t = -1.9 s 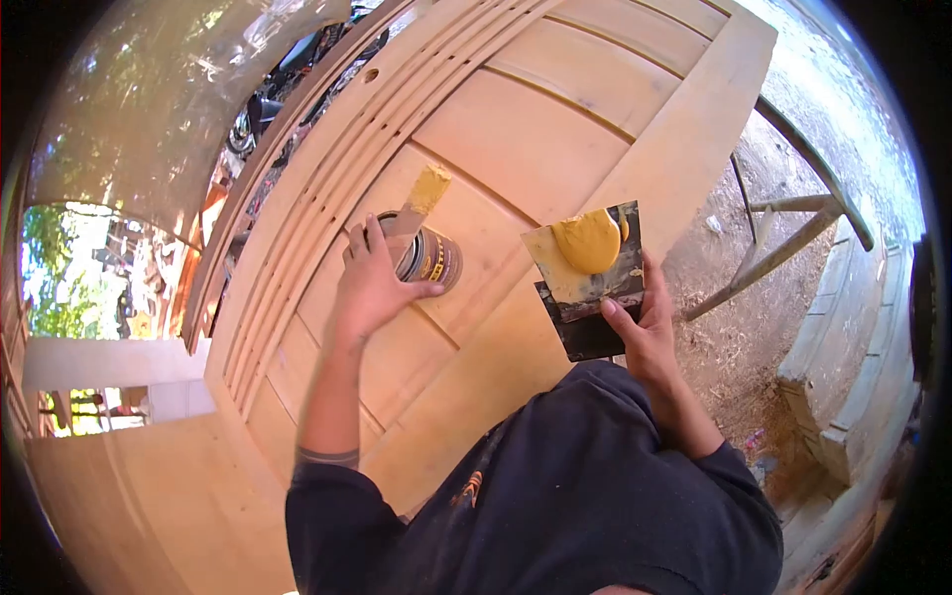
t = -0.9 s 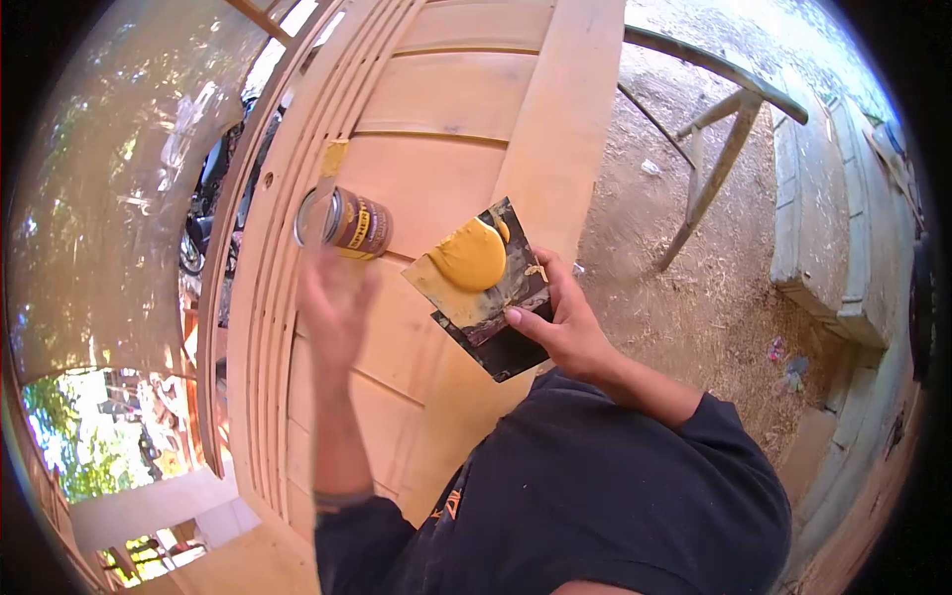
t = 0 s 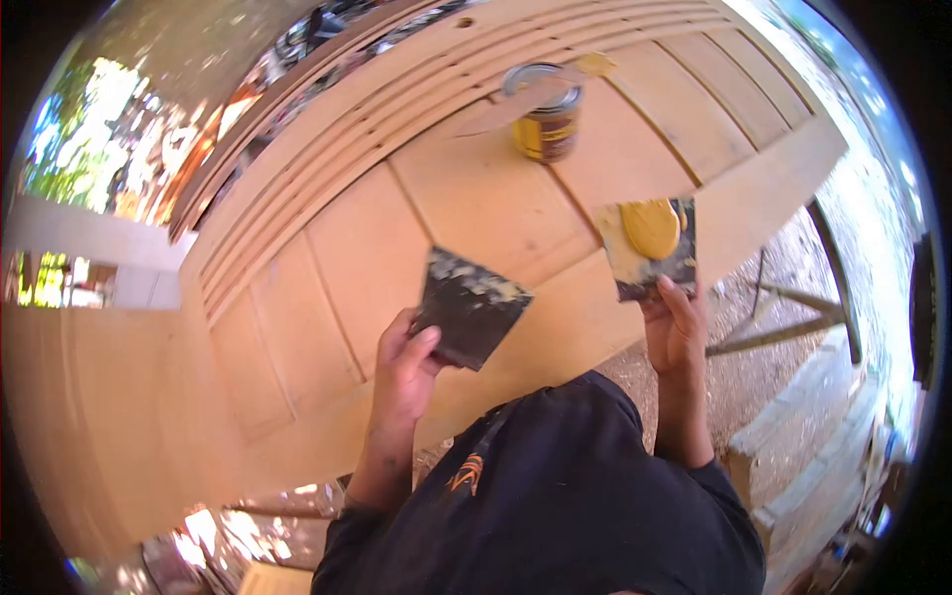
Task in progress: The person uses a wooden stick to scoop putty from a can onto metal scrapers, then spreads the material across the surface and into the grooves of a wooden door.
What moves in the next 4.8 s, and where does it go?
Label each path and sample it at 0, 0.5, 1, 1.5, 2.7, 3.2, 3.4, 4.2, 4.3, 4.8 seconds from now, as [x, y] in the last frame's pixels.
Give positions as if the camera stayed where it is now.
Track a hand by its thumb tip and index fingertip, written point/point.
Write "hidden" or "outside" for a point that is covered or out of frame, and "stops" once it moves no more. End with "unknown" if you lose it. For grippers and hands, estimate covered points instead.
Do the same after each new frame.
wide metal scraper with yellow putty: [652, 247] [602, 265] [522, 288] [486, 302] [334, 337] [341, 346] [366, 336] [373, 336] [370, 337] [373, 356]
black metal scraper: [469, 308] [440, 367] [446, 410] [346, 391] [273, 363] [258, 370] [276, 368] [303, 375] [303, 386] [315, 444]
left hand: [432, 328]/[440, 302] [437, 405]/[428, 374] [428, 439]/[424, 409] [338, 415]/[343, 377] [269, 374]/[277, 350] [257, 382]/[258, 356] [275, 381]/[272, 358] [306, 391]/[309, 367] [301, 400]/[306, 377] [306, 451]/[319, 439]
right hand: [664, 277]/[669, 243] [640, 271]/[614, 254] [559, 273]/[535, 265] [520, 294]/[498, 285] [352, 331]/[349, 323] [361, 344]/[358, 321] [389, 333]/[380, 313] [394, 331]/[384, 316] [392, 334]/[383, 317] [394, 354]/[383, 336]

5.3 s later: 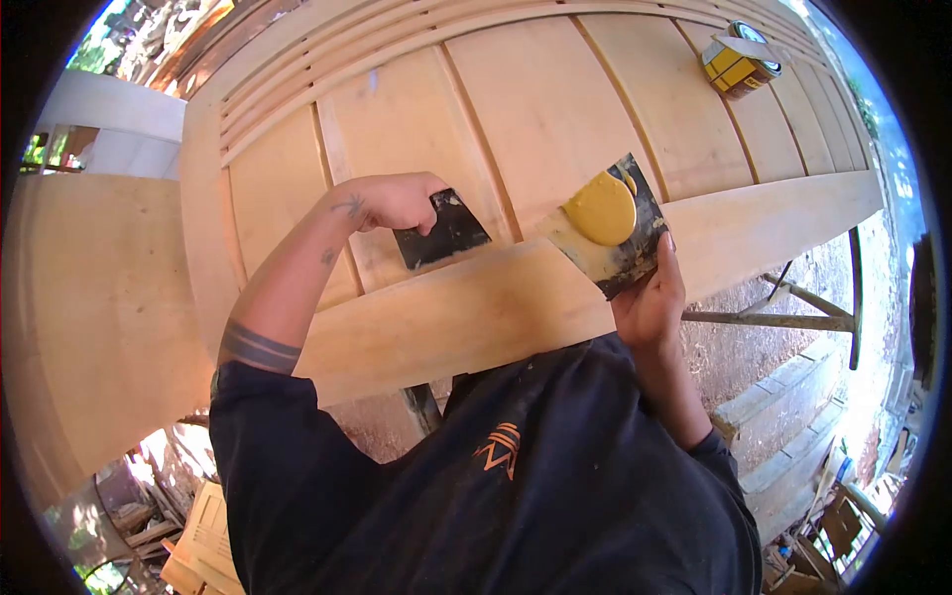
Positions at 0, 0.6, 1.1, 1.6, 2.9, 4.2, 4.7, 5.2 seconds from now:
wide metal scraper with yellow putty: [608, 225] [621, 218] [544, 198] [526, 149] [562, 83] [558, 82] [560, 94] [553, 96]
black metal scraper: [442, 231] [411, 246] [482, 255] [514, 176] [418, 43] [387, 57] [402, 103] [408, 163]
left hand: [419, 231]/[453, 220] [375, 266]/[416, 238] [474, 295]/[509, 233] [481, 191]/[530, 156] [397, 47]/[424, 37] [370, 65]/[394, 50] [380, 117]/[408, 100] [378, 191]/[416, 147]
right hand: [666, 232]/[636, 206] [678, 229]/[650, 201] [602, 200]/[573, 172] [574, 150]/[541, 130] [610, 76]/[578, 68] [604, 75]/[574, 68] [609, 84]/[578, 80] [600, 85]/[571, 82]

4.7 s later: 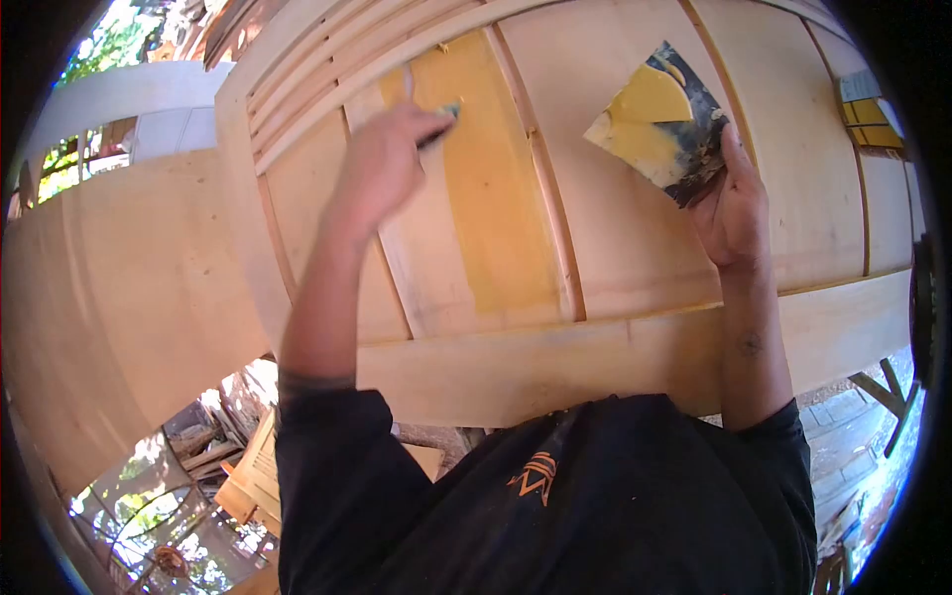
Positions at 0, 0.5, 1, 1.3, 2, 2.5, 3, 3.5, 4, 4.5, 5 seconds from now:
wide metal scraper with yellow putty: [660, 125] [650, 127] [650, 120] [651, 130] [638, 126] [658, 146] [637, 229] [663, 284] [657, 254] [625, 296] [680, 181]
black metal scraper: [437, 125] [436, 252] [362, 81] [391, 155] [393, 105] [538, 143] [557, 333] [428, 274] [512, 273] [464, 180] [365, 95]
left hand: [410, 147]/[445, 119] [401, 288]/[444, 234] [346, 95]/[373, 71] [372, 180]/[397, 151] [390, 119]/[394, 84] [546, 174]/[522, 97] [544, 348]/[582, 363] [430, 318]/[395, 239] [488, 296]/[528, 270] [428, 168]/[442, 98] [368, 114]/[389, 76]
right hand: [731, 126]/[687, 106] [718, 126]/[677, 107] [721, 119]/[679, 99] [721, 127]/[679, 111] [709, 118]/[661, 100] [733, 138]/[686, 110] [728, 219]/[663, 181] [776, 285]/[704, 226] [753, 223]/[687, 187] [709, 217]/[637, 218] [747, 144]/[696, 133]

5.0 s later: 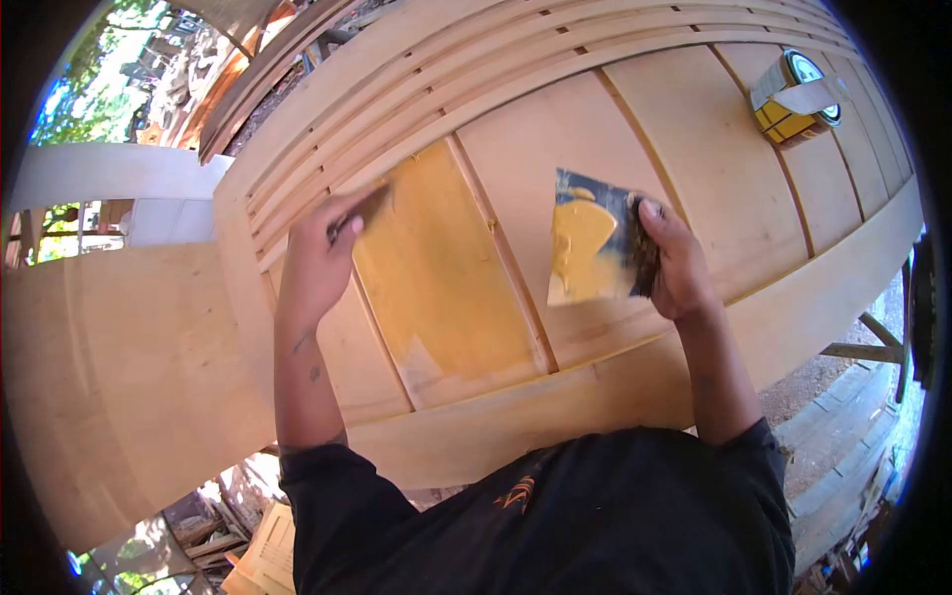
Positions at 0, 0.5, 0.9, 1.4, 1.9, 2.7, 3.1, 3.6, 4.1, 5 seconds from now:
wide metal scraper with yellow putty: [599, 241] [622, 193] [631, 187] [630, 186] [633, 180] [561, 278] [577, 248] [616, 184] stops
black metal scraper: [361, 211] hidden hidden hidden [503, 224] [469, 317] [291, 390] [395, 161] [409, 146] [505, 347]
left hand: [366, 226]/[378, 196] [490, 189]/[497, 202] [502, 197]/[494, 207] [509, 191]/[504, 198] [517, 199]/[518, 203] [454, 348]/[466, 322] [267, 414]/[249, 345] [386, 171]/[405, 150] [394, 154]/[412, 138] [483, 358]/[505, 340]
right hand: [646, 197]/[607, 200] [670, 168]/[636, 163] [680, 165]/[644, 157] [678, 165]/[645, 156] [682, 164]/[652, 155] [634, 243]/[582, 230] [651, 214]/[603, 198] [667, 161]/[635, 154] [664, 161]/[631, 154] [667, 171]/[636, 166]

